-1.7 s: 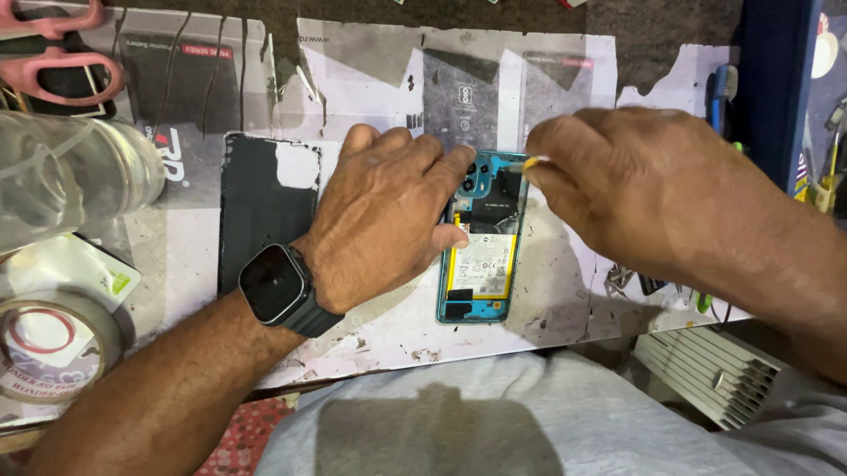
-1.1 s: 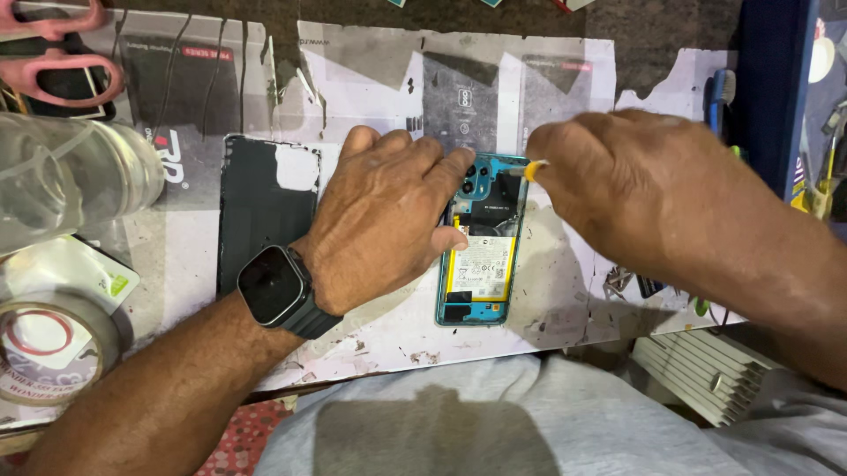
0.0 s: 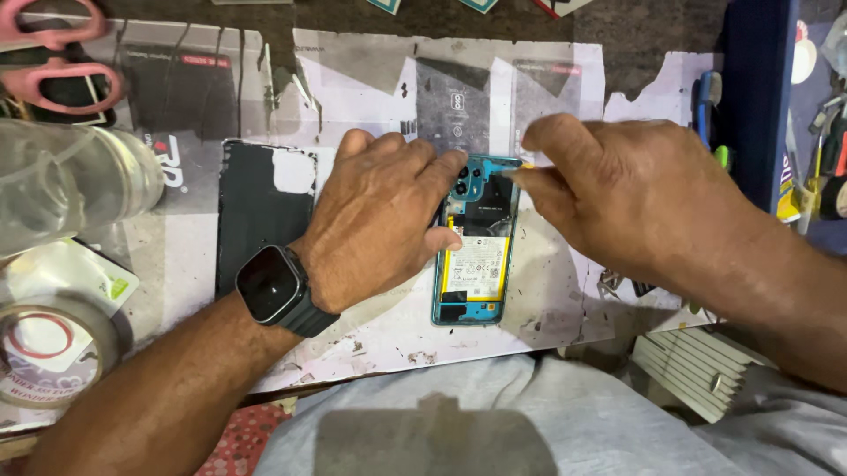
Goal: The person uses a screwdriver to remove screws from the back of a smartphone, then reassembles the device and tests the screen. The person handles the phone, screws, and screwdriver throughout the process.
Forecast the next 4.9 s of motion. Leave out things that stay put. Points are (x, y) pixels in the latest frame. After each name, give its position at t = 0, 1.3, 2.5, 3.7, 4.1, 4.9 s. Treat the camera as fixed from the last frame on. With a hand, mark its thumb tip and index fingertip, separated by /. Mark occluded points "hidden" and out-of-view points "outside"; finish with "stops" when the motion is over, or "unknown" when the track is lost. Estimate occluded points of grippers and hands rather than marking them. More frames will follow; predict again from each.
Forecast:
teal smartphone: (475, 241) (475, 243) (470, 245) (471, 252) (469, 258) (468, 246)
red and yellow screwdriver: (532, 168) (534, 175) (512, 223) (450, 221) hidden hidden
right hand: (537, 187)/(546, 144) (531, 193)/(535, 154) (515, 235)/(530, 222) (493, 248)/(488, 233) (497, 223)/(517, 214) (480, 231)/(500, 203)

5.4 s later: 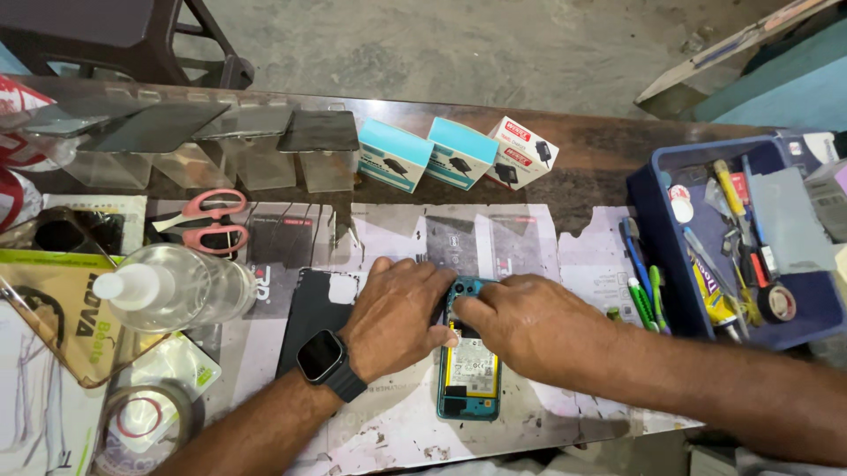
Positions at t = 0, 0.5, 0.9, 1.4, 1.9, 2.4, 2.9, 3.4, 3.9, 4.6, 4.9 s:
red and yellow screwdriver: hidden hidden hidden (475, 321) (477, 329) (483, 332) (486, 329) (476, 327) (480, 331) (494, 330) (480, 326)
left hand: (454, 343)/(452, 279) (456, 345)/(452, 279) (456, 347)/(452, 278) (452, 345)/(450, 279) (452, 350)/(449, 296) stops
right hand: (490, 334)/(478, 317) (486, 326)/(492, 316) (488, 325)/(503, 314) (483, 336)/(483, 312) (493, 342)/(482, 316) (491, 339)/(486, 318) (486, 348)/(482, 311) (487, 346)/(476, 324) (499, 347)/(488, 326) (514, 343)/(497, 326) (495, 341)/(485, 323)

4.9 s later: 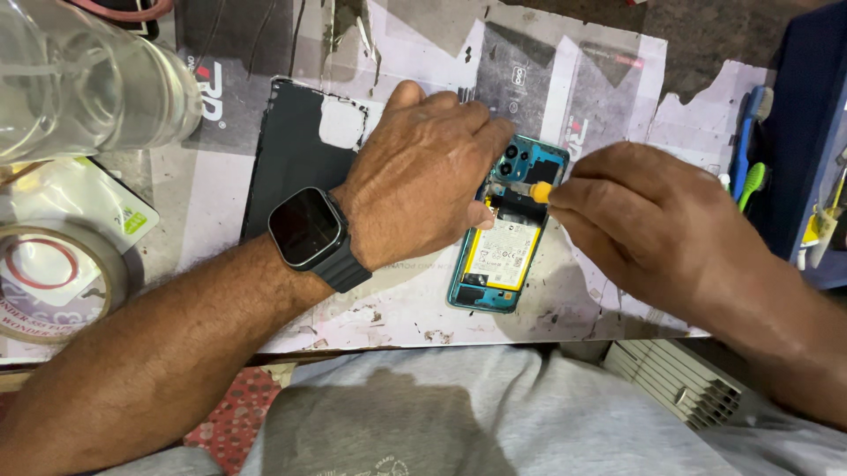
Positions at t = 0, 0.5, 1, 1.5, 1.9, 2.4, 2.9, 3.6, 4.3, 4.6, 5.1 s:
red and yellow screwdriver: (548, 193) (539, 194) (529, 193) (520, 192) (516, 193) (518, 190) (516, 193) (520, 197) (517, 191) (519, 188) (514, 196)
left hand: (487, 221)/(501, 140) (484, 220)/(502, 133) (486, 217)/(495, 148) (484, 218)/(493, 144) (482, 220)/(494, 142) (487, 219)/(498, 140) (486, 220)/(496, 148) (491, 219)/(490, 152) (484, 227)/(483, 156) (486, 224)/(487, 152) (483, 217)/(490, 151)
right hand: (562, 219)/(562, 191) (549, 221)/(546, 190) (525, 217)/(518, 180) (526, 200)/(540, 165) (531, 205)/(520, 171) (523, 206)/(542, 167) (543, 224)/(509, 202) (559, 226)/(542, 214) (537, 195)/(536, 167) (531, 212)/(536, 178) (518, 227)/(520, 171)

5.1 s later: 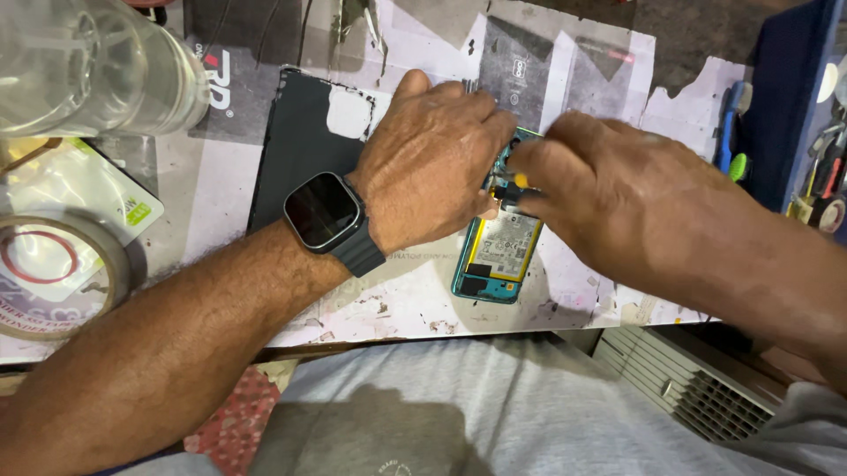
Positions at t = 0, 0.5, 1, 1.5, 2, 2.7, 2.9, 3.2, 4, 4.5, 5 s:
teal smartphone: (506, 218) (505, 218) (505, 217) (503, 217) (502, 217) (500, 219) (503, 218) (503, 219) (515, 219) (526, 210) (516, 198)
red and yellow screwdriver: (524, 181) (527, 182) (530, 182) (531, 179) (535, 183) (533, 180) (527, 183) (513, 189) (631, 261) (637, 266) (761, 312)
left hand: (490, 207)/(497, 143) (489, 205)/(499, 137) (491, 206)/(504, 132) (490, 210)/(504, 132) (485, 207)/(500, 133) (485, 208)/(498, 138) (484, 209)/(499, 135) (485, 206)/(496, 141) (490, 216)/(512, 128) (506, 236)/(497, 175) (515, 233)/(504, 180)
right hand: (528, 211)/(529, 157) (541, 204)/(530, 170) (554, 194)/(540, 163) (538, 202)/(541, 168) (534, 212)/(533, 170) (534, 202)/(542, 168) (551, 220)/(525, 178) (529, 231)/(524, 178) (616, 259)/(612, 226) (595, 235)/(622, 215) (642, 233)/(658, 219)

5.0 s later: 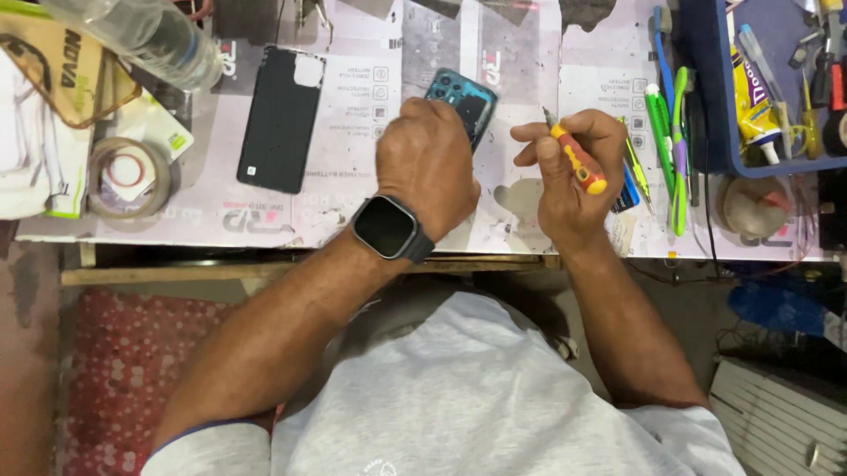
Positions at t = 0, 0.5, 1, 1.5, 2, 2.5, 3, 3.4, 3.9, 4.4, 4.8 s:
teal smartphone: (447, 135) (422, 104) (417, 138) (418, 134) (377, 108) (320, 94) (251, 94) (300, 99) (406, 135) (408, 126) (411, 125)
red and yellow screwdriver: (574, 153) (584, 152) (588, 149) (582, 137) (506, 158) (496, 155) (485, 152) (475, 149) stops
left hand: (455, 168)/(431, 120) (409, 132)/(403, 122) (401, 135)/(383, 120) (423, 167)/(397, 98) (370, 133)/(375, 92) (299, 99)/(338, 79) (217, 102)/(267, 77) (292, 130)/(297, 80) (415, 168)/(385, 112) (419, 160)/(392, 116) (420, 157)/(389, 107)
right hand: (547, 141)/(567, 130) (552, 138)/(572, 127) (553, 137)/(570, 122) (541, 136)/(553, 118) (507, 180)/(513, 156) (449, 133)/(450, 128) (423, 139)/(429, 128) (361, 136)/(360, 121) (424, 195)/(430, 92) (462, 188)/(478, 123) (477, 185)/(486, 139)

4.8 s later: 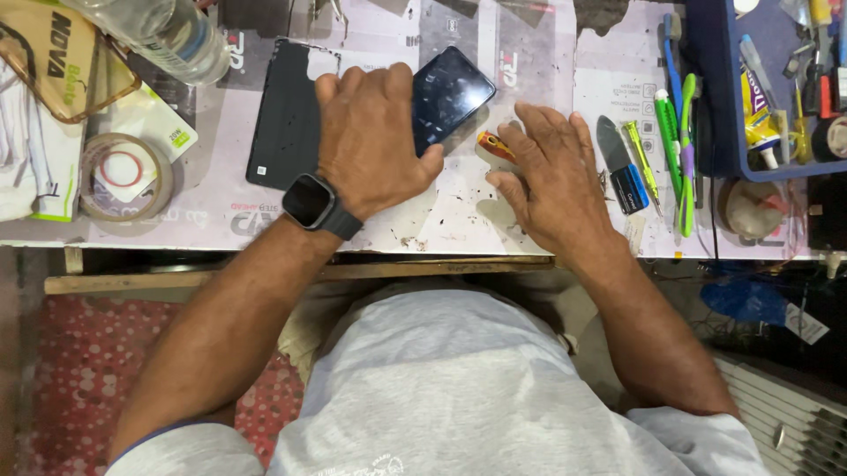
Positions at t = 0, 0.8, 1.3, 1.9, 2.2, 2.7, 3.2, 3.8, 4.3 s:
teal smartphone: (426, 114) (292, 95) (302, 74) (430, 116) (435, 121) (414, 98) (324, 95) (251, 94) (372, 128)
left hand: (435, 148)/(404, 93) (292, 111)/(270, 63) (321, 116)/(267, 55) (441, 152)/(406, 94) (453, 167)/(411, 80) (426, 130)/(379, 53) (320, 129)/(283, 49) (253, 116)/(210, 40) (387, 163)/(338, 95)
right hand: (492, 179)/(505, 131) (446, 124)/(454, 129) (364, 148)/(369, 136) (521, 136)/(518, 106) (526, 144)/(525, 110) (539, 153)/(531, 116) (460, 109)/(458, 100) (333, 143)/(346, 138) (482, 162)/(487, 131)

